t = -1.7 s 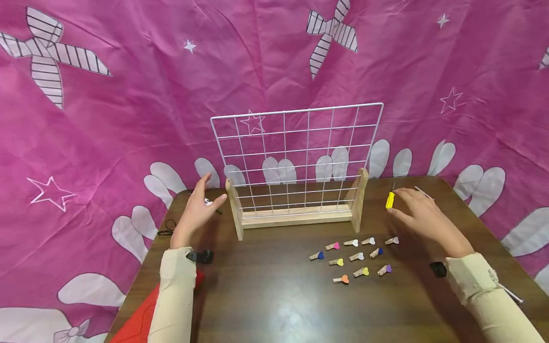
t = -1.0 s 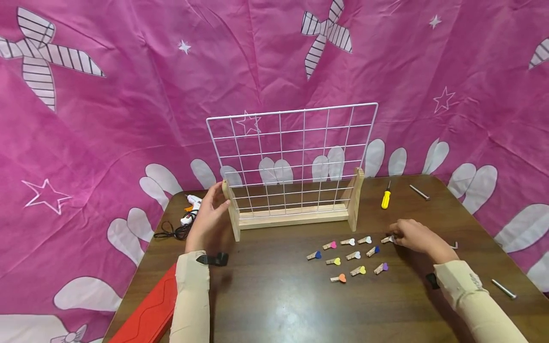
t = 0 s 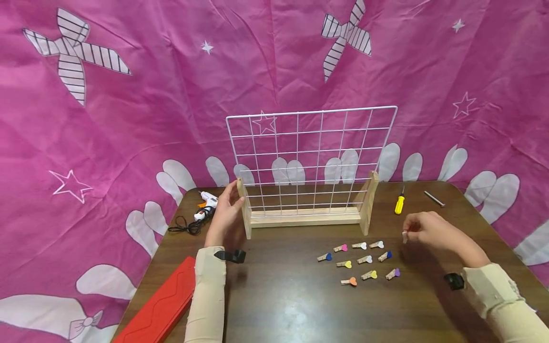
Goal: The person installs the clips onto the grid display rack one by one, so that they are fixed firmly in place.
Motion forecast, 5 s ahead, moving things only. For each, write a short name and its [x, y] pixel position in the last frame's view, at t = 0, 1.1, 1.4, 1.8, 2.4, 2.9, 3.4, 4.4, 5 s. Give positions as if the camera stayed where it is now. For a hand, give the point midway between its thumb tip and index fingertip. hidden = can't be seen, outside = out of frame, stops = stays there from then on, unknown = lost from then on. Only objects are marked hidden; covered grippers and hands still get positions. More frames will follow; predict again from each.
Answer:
wooden clip with white heart: hidden [368, 158] [328, 138] [283, 107] [239, 103] [229, 112] stops
right hand: [404, 236] [367, 154] [328, 132] [285, 99] [243, 96] [232, 106] [228, 108] [306, 146] [347, 196]

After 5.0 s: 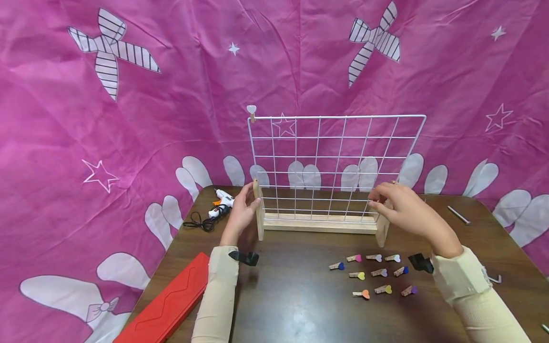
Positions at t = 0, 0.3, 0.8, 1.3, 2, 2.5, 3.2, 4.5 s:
wooden clip with white heart: [393, 258] [393, 258] [393, 258] [392, 258] [391, 240] [375, 213] [342, 170] [273, 109]
right hand: [368, 204] [379, 227] [394, 256] [393, 259] [395, 243] [379, 216] [342, 169] [281, 100]

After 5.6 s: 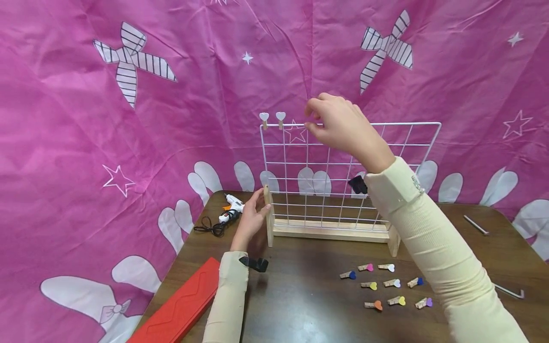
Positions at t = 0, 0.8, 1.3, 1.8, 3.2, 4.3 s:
wooden clip with white heart: [387, 267] [387, 267] [387, 267] [388, 266] [367, 228] [330, 167]
right hand: [306, 123] [354, 208] [383, 259] [392, 269] [372, 230] [330, 163]

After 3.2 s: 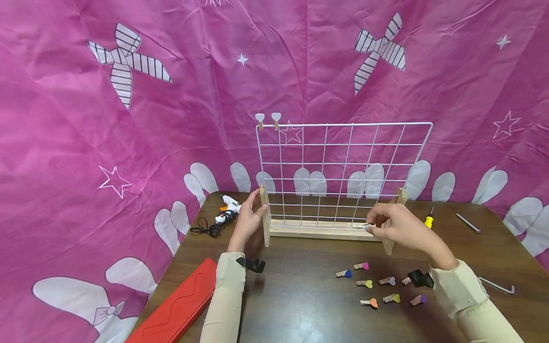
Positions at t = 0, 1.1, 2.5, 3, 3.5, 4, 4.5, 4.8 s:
wooden clip with white heart: [362, 227] [325, 167] [291, 120] stops
right hand: [367, 229] [325, 163] [298, 114] [294, 116] [321, 131] [347, 182] [352, 228] [360, 256]

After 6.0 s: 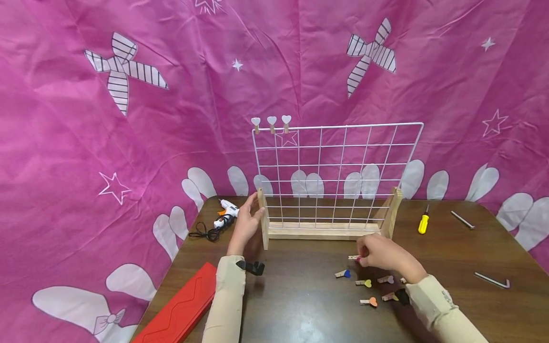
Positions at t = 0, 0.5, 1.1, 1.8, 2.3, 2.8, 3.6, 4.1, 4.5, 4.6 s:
wooden clip with pink heart: [355, 257] [342, 219] [328, 165] [306, 119] [303, 122] stops
right hand: [358, 259] [344, 220] [327, 162] [310, 113] [306, 117] [302, 119] [330, 186] [330, 239] [341, 269] [342, 270]

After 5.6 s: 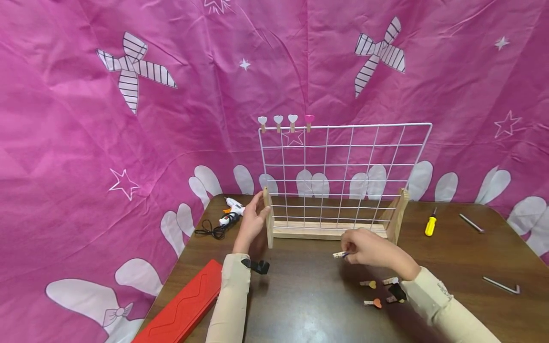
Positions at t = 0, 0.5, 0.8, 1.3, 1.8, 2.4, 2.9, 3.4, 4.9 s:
wooden clip with blue heart: [341, 254] [335, 215] [332, 189] [328, 132] [324, 120] stops
right hand: [345, 256] [339, 217] [335, 188] [333, 125] [332, 113] [330, 116] [356, 148] [371, 197] [419, 280]

